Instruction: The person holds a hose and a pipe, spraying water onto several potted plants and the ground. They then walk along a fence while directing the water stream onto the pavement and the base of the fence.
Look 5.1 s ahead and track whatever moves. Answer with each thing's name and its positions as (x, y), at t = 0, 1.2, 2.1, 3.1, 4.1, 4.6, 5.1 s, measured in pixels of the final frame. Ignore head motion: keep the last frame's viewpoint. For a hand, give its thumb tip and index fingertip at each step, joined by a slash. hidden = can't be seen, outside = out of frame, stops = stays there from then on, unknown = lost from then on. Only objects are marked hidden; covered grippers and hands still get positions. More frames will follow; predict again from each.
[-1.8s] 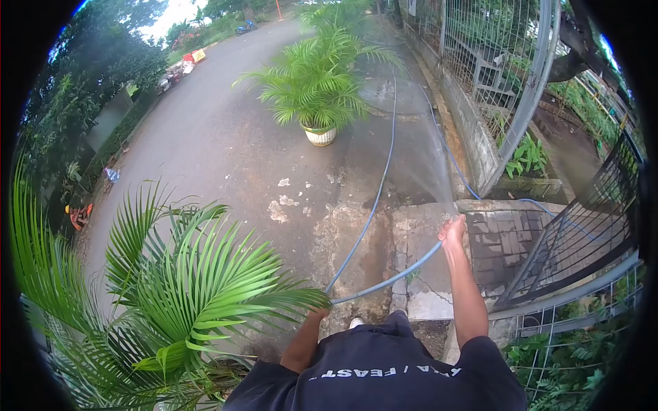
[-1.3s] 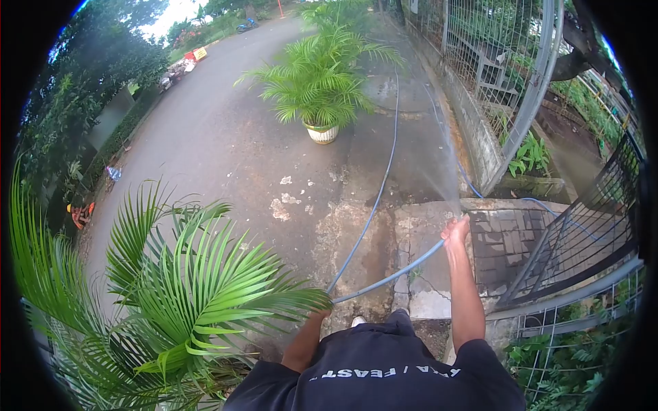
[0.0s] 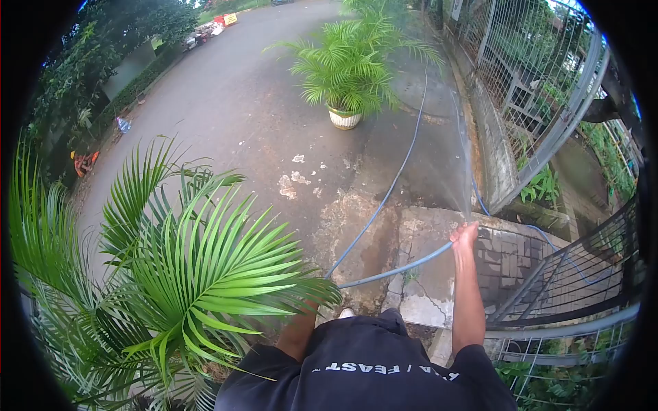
left hand: (337, 293)/(332, 289) (327, 309)/(324, 306) (334, 291)/(330, 288) (330, 291)/(326, 291) (328, 287)/(326, 287) (333, 285)/(332, 283) (334, 290)/(329, 289)

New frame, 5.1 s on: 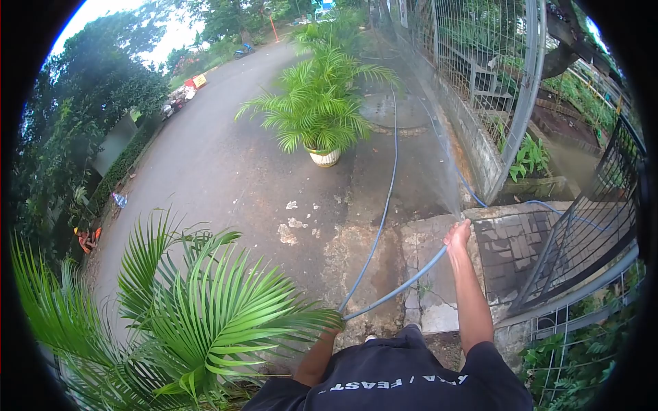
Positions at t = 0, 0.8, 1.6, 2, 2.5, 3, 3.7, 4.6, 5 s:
blue garden hose: (399, 290) (397, 290) (396, 290) (397, 290) (396, 290) (397, 291) (399, 273) (395, 223) (394, 218)
right hand: (469, 219)/(456, 226) (468, 218)/(456, 227) (466, 219)/(454, 227) (467, 219)/(455, 227) (467, 218)/(454, 227) (466, 220)/(455, 228) (467, 196)/(455, 204) (459, 109)/(445, 118) (459, 113)/(446, 120)

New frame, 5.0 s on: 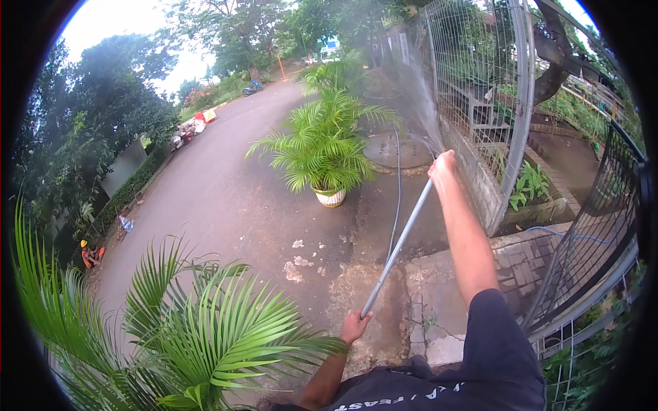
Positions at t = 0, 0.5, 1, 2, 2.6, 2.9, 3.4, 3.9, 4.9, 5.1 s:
blue garden hose: (396, 252) (400, 264) (398, 269) (396, 266) (390, 270) (387, 271) (388, 260) (387, 280) (432, 341) (433, 351)
left hand: (372, 313)/(365, 313) (375, 323)/(369, 327) (373, 326)/(368, 330) (371, 329)/(365, 332) (367, 331)/(364, 332) (370, 329)/(366, 332) (382, 272)/(386, 286) (379, 295)/(378, 310) (424, 354)/(420, 368) (424, 366)/(421, 380)
right hand: (452, 151)/(441, 159) (449, 162)/(440, 172) (448, 169)/(433, 180) (446, 171)/(436, 182) (435, 173)/(422, 183) (428, 182)/(420, 191) (414, 211)/(404, 220) (411, 235)/(404, 243) (462, 290)/(456, 302) (467, 298)/(456, 312)

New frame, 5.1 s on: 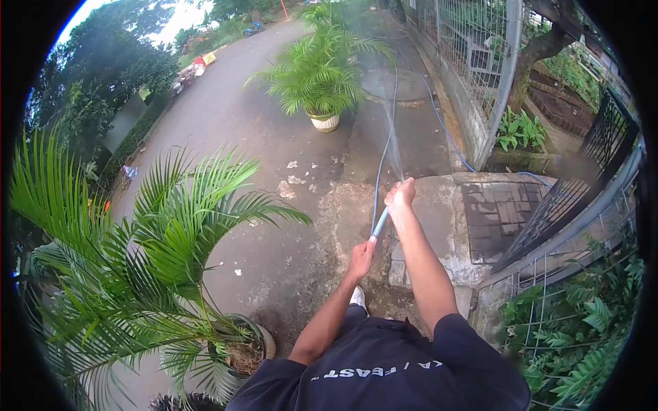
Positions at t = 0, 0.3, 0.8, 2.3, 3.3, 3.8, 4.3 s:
blue garden hose: (380, 223) (379, 233) (356, 241) (331, 254) (330, 264) (335, 270) (332, 277)
left hand: (373, 238)/(371, 254) (370, 250)/(367, 266) (347, 256)/(345, 271) (323, 268)/(322, 283) (321, 276)/(318, 291) (328, 282)/(326, 294) (340, 286)/(337, 287)
right hand: (412, 178)/(400, 187) (415, 189)/(401, 197) (391, 197)/(378, 204) (367, 208)/(349, 218) (358, 215)/(345, 226) (363, 225)/(351, 236) (354, 236)/(341, 250)

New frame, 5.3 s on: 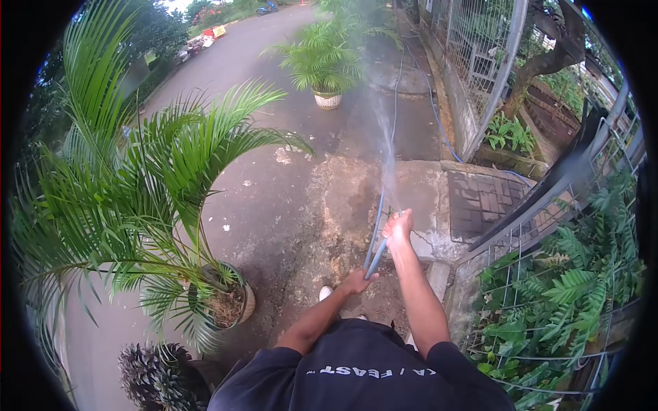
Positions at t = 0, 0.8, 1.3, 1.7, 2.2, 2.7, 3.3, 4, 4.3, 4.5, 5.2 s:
blue garden hose: (376, 259) (345, 295) (321, 326) (319, 328) (331, 329) (345, 359) (399, 345) (388, 353) (346, 362) (326, 360) (291, 363)
left hand: (378, 275)/(370, 279) (347, 304)/(340, 302) (324, 333)/(322, 328) (321, 338)/(318, 337) (334, 341)/(332, 339) (336, 349)/(359, 359) (361, 375)/(373, 379) (347, 384)/(358, 379) (329, 386)/(341, 376) (313, 379)/(323, 382) (289, 382)/(295, 390)
right hand: (410, 209)/(397, 218) (379, 247)/(363, 259) (348, 286)/(333, 298) (347, 281)/(332, 290) (364, 286)/(352, 284) (382, 325)/(365, 318) (395, 352)/(375, 348) (382, 363)/(364, 359) (363, 374)/(344, 369) (348, 367)/(333, 360) (325, 358)/(313, 352)

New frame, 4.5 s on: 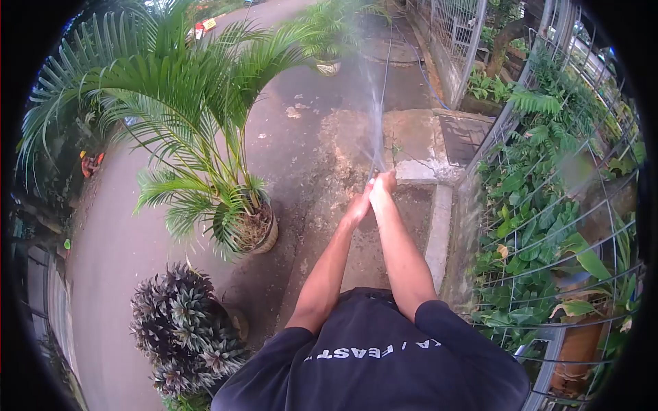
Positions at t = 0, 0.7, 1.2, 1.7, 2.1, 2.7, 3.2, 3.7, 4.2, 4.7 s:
blue garden hose: (375, 164) (340, 194) (331, 210) (334, 217) (350, 239) (358, 288) (352, 303) (303, 337) (285, 357) (282, 367)
left hand: (367, 181)/(373, 204) (344, 199)/(347, 221) (337, 217)/(338, 240) (339, 224)/(343, 246) (361, 249)/(362, 264) (360, 298)/(363, 314) (353, 313)/(361, 319) (304, 351)/(314, 359) (291, 369)/(300, 373) (288, 379)/(299, 381)
right hand: (394, 168)/(379, 174) (369, 191)/(356, 193) (363, 206)/(350, 208) (369, 214)/(356, 215) (388, 238)/(371, 240) (389, 282)/(376, 288) (380, 300)/(364, 302) (337, 332)/(322, 337) (319, 361)/(305, 363) (317, 372)/(301, 377)

